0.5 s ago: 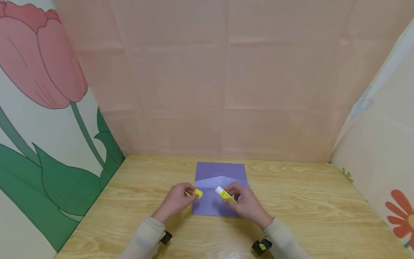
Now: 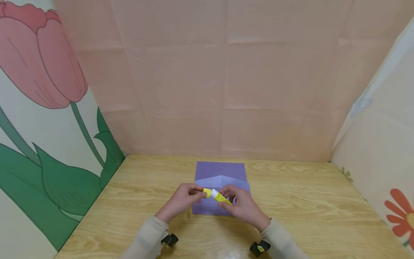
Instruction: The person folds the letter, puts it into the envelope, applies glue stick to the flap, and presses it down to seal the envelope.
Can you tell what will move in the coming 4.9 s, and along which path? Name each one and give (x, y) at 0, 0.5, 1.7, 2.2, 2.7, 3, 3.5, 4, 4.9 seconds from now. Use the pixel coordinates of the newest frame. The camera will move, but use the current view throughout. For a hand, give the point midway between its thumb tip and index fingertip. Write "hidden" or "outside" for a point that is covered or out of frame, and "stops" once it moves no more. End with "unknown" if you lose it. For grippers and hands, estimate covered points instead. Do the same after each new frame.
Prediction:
yellow glue stick: (221, 198) (221, 199) (222, 202) (243, 194) (264, 184) stops
yellow glue stick cap: (207, 193) (208, 194) (215, 197) (242, 183) (265, 175) (269, 176) stops
right hand: (226, 200) (226, 202) (227, 205) (249, 191) (271, 181) (274, 183) (274, 184) (274, 184) (256, 197)

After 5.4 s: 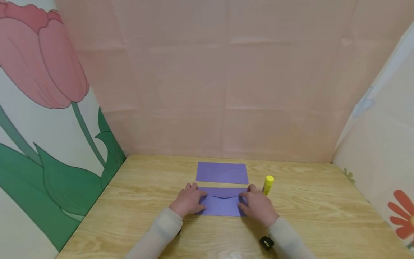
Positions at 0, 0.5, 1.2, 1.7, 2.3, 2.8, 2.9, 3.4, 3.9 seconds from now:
left hand: (214, 202) (222, 204) (212, 202) (211, 201) (225, 206) (218, 205) (218, 204) (218, 202) (218, 201)
right hand: (245, 201) (228, 204) (246, 202) (251, 202) (237, 204) (243, 203) (243, 203) (242, 202) (241, 200)

